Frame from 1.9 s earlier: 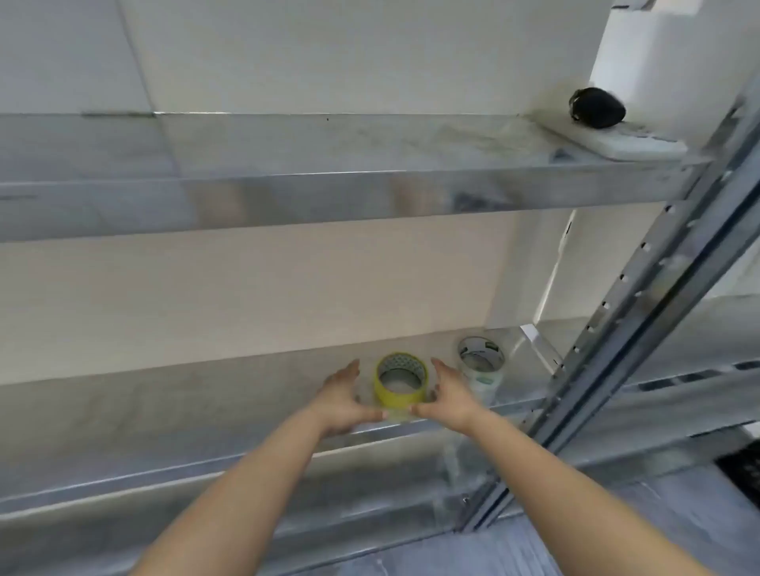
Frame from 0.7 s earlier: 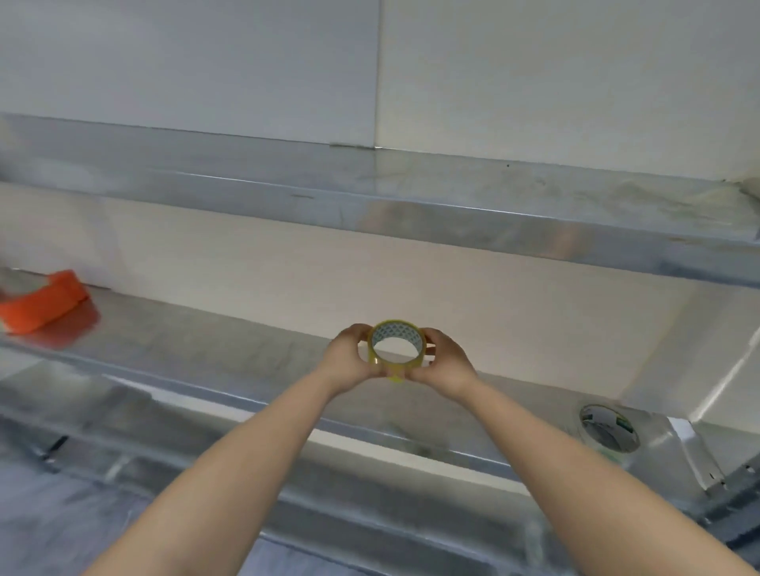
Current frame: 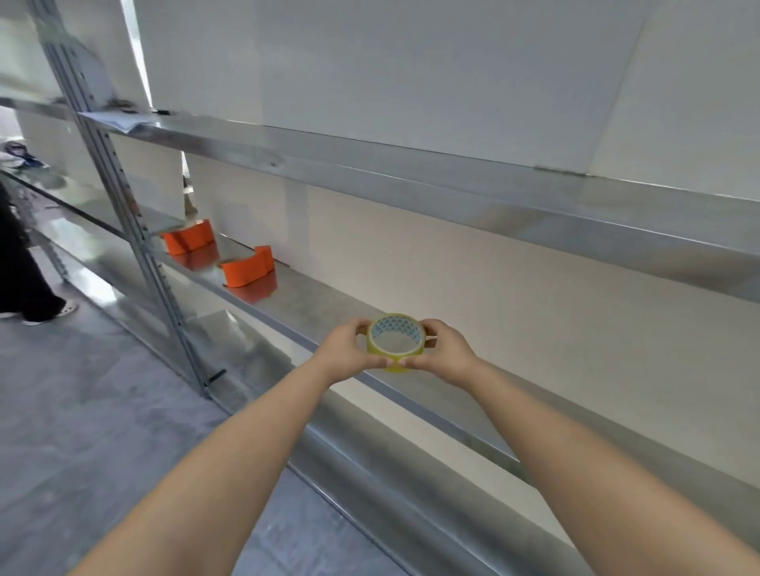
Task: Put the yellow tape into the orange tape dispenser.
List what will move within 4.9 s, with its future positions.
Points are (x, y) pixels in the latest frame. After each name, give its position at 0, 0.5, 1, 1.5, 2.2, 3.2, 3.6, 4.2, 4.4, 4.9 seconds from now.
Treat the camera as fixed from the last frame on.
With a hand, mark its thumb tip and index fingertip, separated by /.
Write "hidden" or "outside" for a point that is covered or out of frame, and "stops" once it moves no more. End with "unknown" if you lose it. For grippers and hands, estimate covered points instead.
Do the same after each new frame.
yellow tape roll: (395, 340) (272, 298) (237, 282) (250, 270) (257, 284) stops
orange tape dispenser: (247, 267) (247, 267) (247, 267) (247, 267) (247, 267) (246, 268) (242, 262) (220, 225) (219, 229) (236, 237)
white tape roll: hidden (229, 269) (229, 269) (229, 269) (229, 269) (225, 264) (218, 257) (185, 220) (179, 222) (187, 227)
left hand: (393, 362)/(373, 322) (266, 316)/(256, 282) (231, 296)/(225, 273) (245, 283)/(243, 265) (248, 296)/(260, 282) (227, 261)/(232, 260) (219, 263)/(229, 261) (201, 222)/(202, 220) (199, 224)/(204, 224) (207, 237)/(216, 236)
right hand: (396, 363)/(412, 328) (272, 319)/(293, 287) (236, 299)/(253, 274) (244, 281)/(263, 266) (241, 290)/(268, 284) (221, 276)/(248, 257) (222, 273)/(241, 252) (201, 245)/(215, 225) (189, 239)/(197, 236) (198, 241)/(205, 239)

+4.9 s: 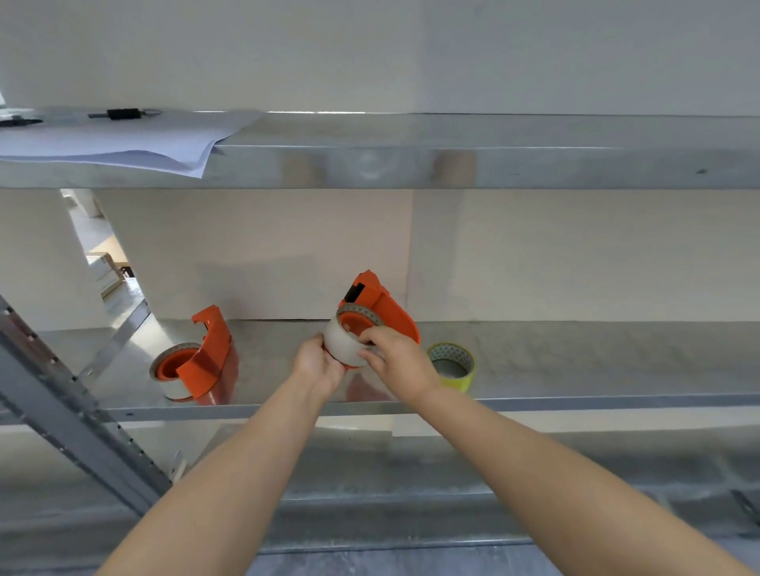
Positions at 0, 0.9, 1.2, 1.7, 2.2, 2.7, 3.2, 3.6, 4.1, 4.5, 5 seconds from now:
yellow tape roll: (451, 366) (451, 366) (451, 366) (447, 370) (447, 338) (417, 325) (404, 334) (412, 339) (422, 345) (426, 362) (421, 368)
orange tape dispenser: (373, 312) (389, 315) (392, 316) (378, 316) (369, 325) (418, 313) (410, 322) (415, 323) (425, 330) (426, 337) (427, 341)
white tape roll: (350, 335) (508, 329) (508, 353) (511, 359) stops
left hand: (325, 335)/(352, 326) (349, 332)/(367, 320) (352, 333)/(369, 322) (335, 334)/(347, 328) (327, 332)/(352, 328) (412, 290)/(413, 309) (425, 339)/(393, 326) (428, 353)/(400, 330) (449, 371)/(417, 342) (457, 380)/(416, 351) (445, 392)/(416, 361)
right hand: (362, 349)/(360, 340) (511, 338)/(508, 332) (517, 361)/(510, 353) (470, 368)/(454, 350) (458, 351)/(453, 343) (431, 337)/(423, 329) (426, 327)/(424, 306) (414, 321)/(413, 322) (426, 281)/(423, 289) (441, 263)/(439, 267) (437, 264)/(434, 267)

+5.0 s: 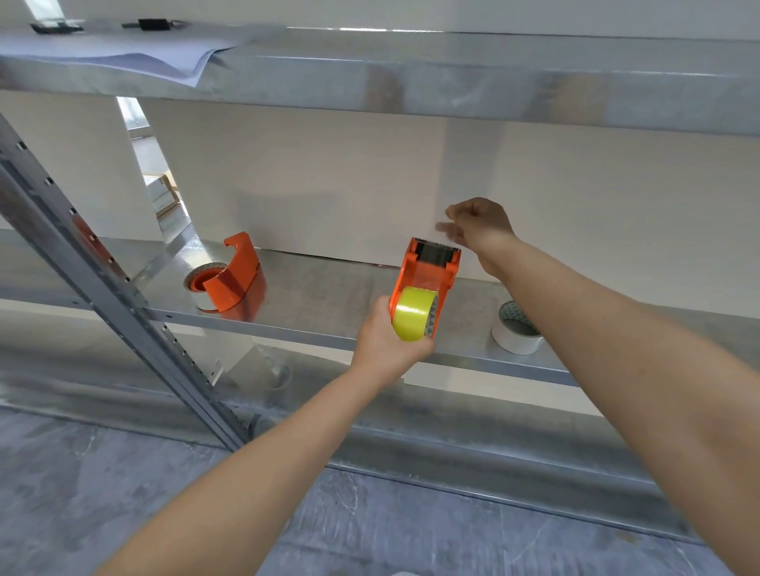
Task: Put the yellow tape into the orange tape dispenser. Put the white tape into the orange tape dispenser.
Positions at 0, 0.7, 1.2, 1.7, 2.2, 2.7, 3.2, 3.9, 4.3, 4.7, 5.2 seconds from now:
yellow tape roll: (414, 314) (414, 318) (386, 308) (389, 315) (395, 313) stops
orange tape dispenser: (425, 287) (434, 289) (406, 292) (398, 297) (404, 298) (408, 302) stops
white tape roll: (519, 328) (519, 328) (519, 328) (519, 328) (519, 328) (519, 328) (519, 328) (665, 358) outside outside outside
left hand: (433, 339)/(410, 305) (426, 342)/(412, 319) (392, 304)/(385, 295) (376, 298)/(390, 300) (380, 296)/(385, 308) (397, 274)/(381, 266) (508, 335)/(484, 306) (650, 370)/(632, 339) outside outside outside
right hand: (455, 211)/(449, 214) (445, 264)/(449, 267) (436, 295)/(418, 298) (417, 303)/(406, 306) (421, 303)/(418, 300) (466, 285)/(473, 283) (514, 343)/(552, 325) (636, 366)/(675, 361) outside outside outside

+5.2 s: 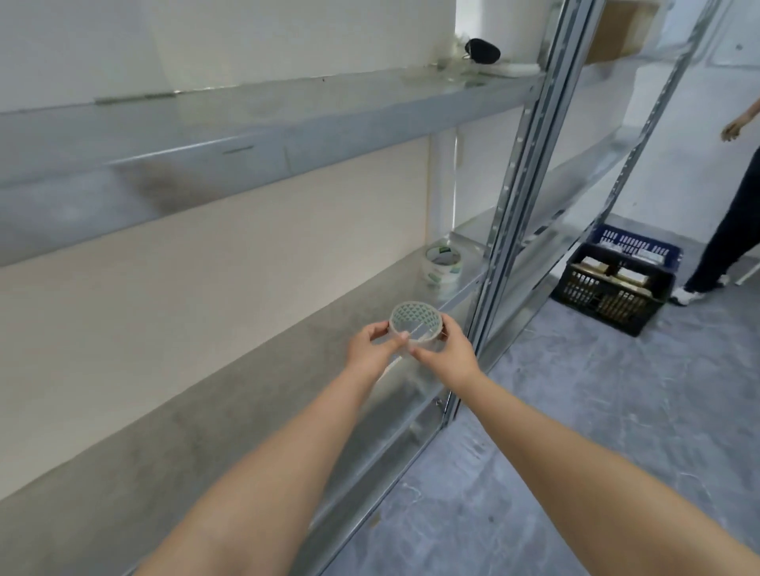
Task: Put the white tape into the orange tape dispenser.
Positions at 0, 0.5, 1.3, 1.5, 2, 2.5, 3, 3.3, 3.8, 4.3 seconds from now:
white tape roll: (417, 325) (411, 295) (398, 294) (398, 294) (398, 294) (398, 294) (398, 294) (398, 294) (398, 294) hidden
clear tape roll with green label: (443, 264) (443, 264) (443, 264) (443, 264) (447, 260) (417, 241) (283, 314) (197, 384) (64, 531) outside
left hand: (406, 336)/(392, 326) (402, 307)/(404, 299) (399, 276)/(380, 271) (427, 254)/(407, 246) (468, 268)/(440, 259) (431, 254)/(402, 242) (319, 323)/(264, 323) (238, 395)/(169, 402) (122, 534)/(3, 568) outside
right hand: (405, 347)/(425, 316) (409, 310)/(419, 283) (417, 284)/(415, 253) (444, 255)/(443, 228) (458, 273)/(452, 255) (433, 254)/(425, 233) (312, 330)/(290, 297) (236, 401)/(209, 359) (121, 547)/(83, 492) outside

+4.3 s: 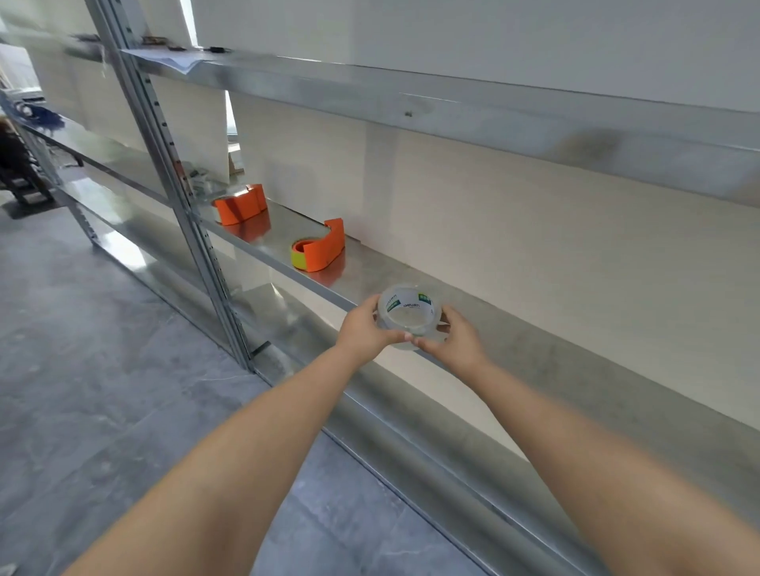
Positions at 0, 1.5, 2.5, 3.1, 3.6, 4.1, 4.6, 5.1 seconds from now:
clear tape roll with green label: (408, 314) (354, 269) stops
orange tape dispenser: (241, 205) (241, 205) (240, 207) (253, 210) (258, 202) (259, 202) (239, 195) (235, 191)
white tape roll: hidden (201, 188) (200, 186) (216, 195) (222, 190) (221, 186) (206, 178) (260, 214)
left hand: (412, 337)/(395, 301) (331, 245)/(337, 216) (229, 215)/(218, 198) (230, 200)/(229, 202) (231, 195)/(239, 199) (224, 180)/(234, 184) (211, 173)/(214, 176) (206, 169)/(207, 168)
right hand: (408, 338)/(425, 311) (329, 249)/(367, 232) (215, 209)/(233, 191) (232, 206)/(246, 204) (251, 205)/(255, 200) (252, 209)/(258, 204) (212, 190)/(219, 192) (258, 218)/(268, 219)

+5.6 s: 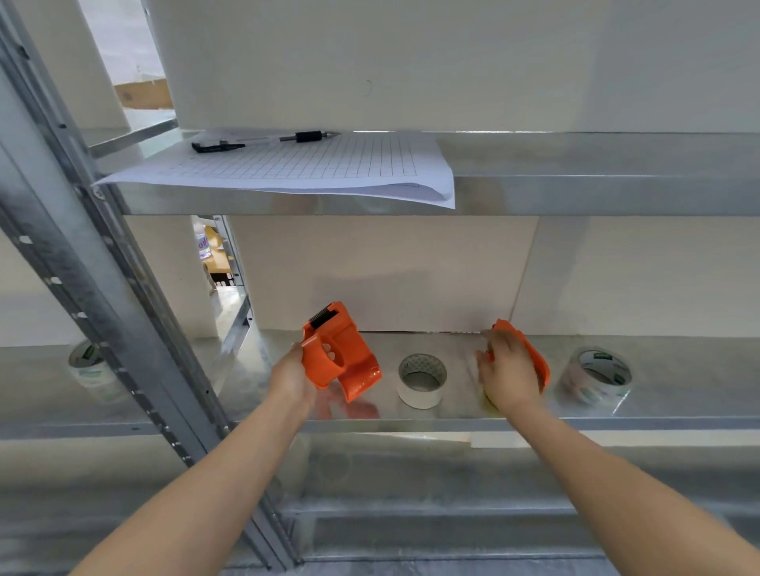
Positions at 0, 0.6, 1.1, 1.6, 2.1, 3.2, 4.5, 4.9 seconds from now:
clear tape roll with green label: (598, 376) (598, 376) (597, 375) (591, 361) (494, 314) (354, 329) (326, 349) (322, 349)
orange tape dispenser: (338, 352) (435, 337) (470, 332) (496, 327) (442, 317) (331, 321) (324, 381) (319, 372)
left hand: (297, 344)/(319, 344) (396, 323)/(419, 327) (431, 320)/(451, 326) (455, 314)/(477, 317) (410, 304)/(432, 309) (356, 348)/(345, 311) (347, 369)/(324, 343) (351, 372)/(317, 342)
right hand: (481, 353)/(482, 337) (571, 374)/(575, 349) (594, 395)/(597, 377) (595, 367)/(597, 363) (505, 321)/(508, 319) (349, 329)/(363, 320) (338, 288)/(331, 298) (341, 276)/(335, 286)

